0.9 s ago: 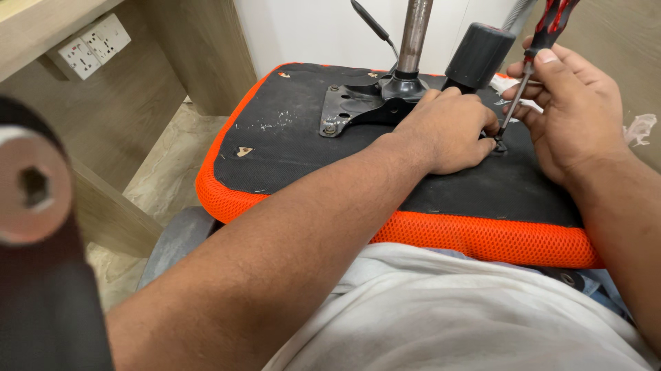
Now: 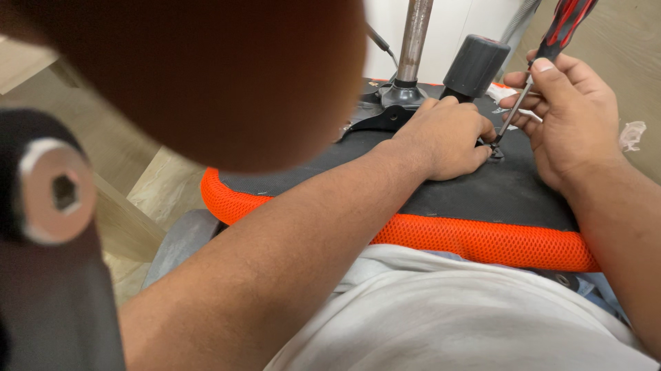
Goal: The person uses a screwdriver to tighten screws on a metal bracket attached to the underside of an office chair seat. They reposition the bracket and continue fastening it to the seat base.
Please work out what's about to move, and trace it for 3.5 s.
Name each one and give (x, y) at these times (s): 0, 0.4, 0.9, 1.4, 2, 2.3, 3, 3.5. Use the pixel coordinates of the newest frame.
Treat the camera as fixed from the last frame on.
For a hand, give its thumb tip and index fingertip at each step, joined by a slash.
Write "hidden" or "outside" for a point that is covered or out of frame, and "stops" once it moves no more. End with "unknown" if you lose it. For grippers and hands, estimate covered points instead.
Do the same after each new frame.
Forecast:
red and black screwdriver: (539, 62) (534, 72) (532, 76) (529, 76) (526, 77) (532, 64) (462, 144) (463, 149)
orange chair seat with metal bracket: (393, 160) (393, 160) (393, 160) (393, 160) (393, 160) (393, 160) (416, 158) (403, 158)
left hand: (488, 154)/(489, 143) (486, 156)/(488, 143) (487, 157)/(488, 147) (486, 156)/(487, 144) (487, 155)/(488, 143) (485, 154)/(489, 142) (349, 135)/(354, 109) (324, 93)/(330, 92)
right hand: (542, 63)/(533, 62) (553, 68)/(534, 65) (535, 65)/(533, 65) (537, 66)/(533, 66) (523, 81)/(535, 60) (520, 72)/(523, 47) (492, 165)/(476, 138) (491, 171)/(478, 142)

